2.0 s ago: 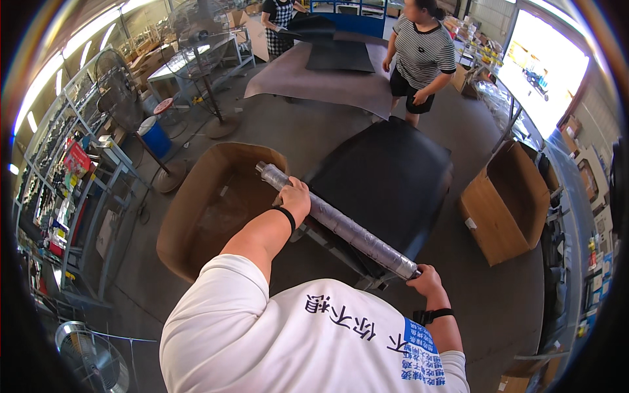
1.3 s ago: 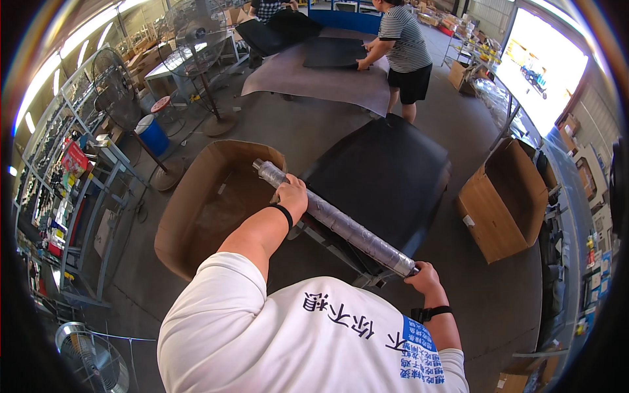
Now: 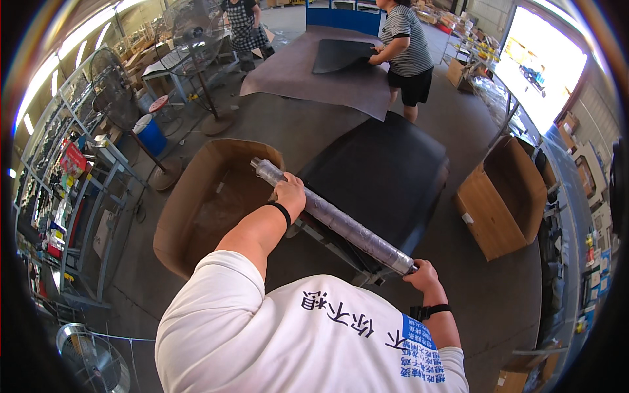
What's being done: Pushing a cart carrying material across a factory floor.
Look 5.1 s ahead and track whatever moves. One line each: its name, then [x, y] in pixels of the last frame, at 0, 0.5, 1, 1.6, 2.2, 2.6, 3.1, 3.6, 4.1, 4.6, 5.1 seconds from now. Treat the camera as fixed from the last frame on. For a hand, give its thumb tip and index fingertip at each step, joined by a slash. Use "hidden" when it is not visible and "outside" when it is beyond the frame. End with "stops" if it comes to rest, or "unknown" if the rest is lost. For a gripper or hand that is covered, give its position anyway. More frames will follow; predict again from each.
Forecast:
left hand: [294, 196]/[292, 177] [295, 198]/[293, 178] [296, 199]/[296, 178] [293, 209]/[292, 176] [294, 200]/[294, 178] [294, 199]/[294, 178] [293, 199]/[291, 177] [292, 203]/[291, 178] [296, 196]/[293, 179] [293, 197]/[292, 178] [294, 207]/[295, 178]

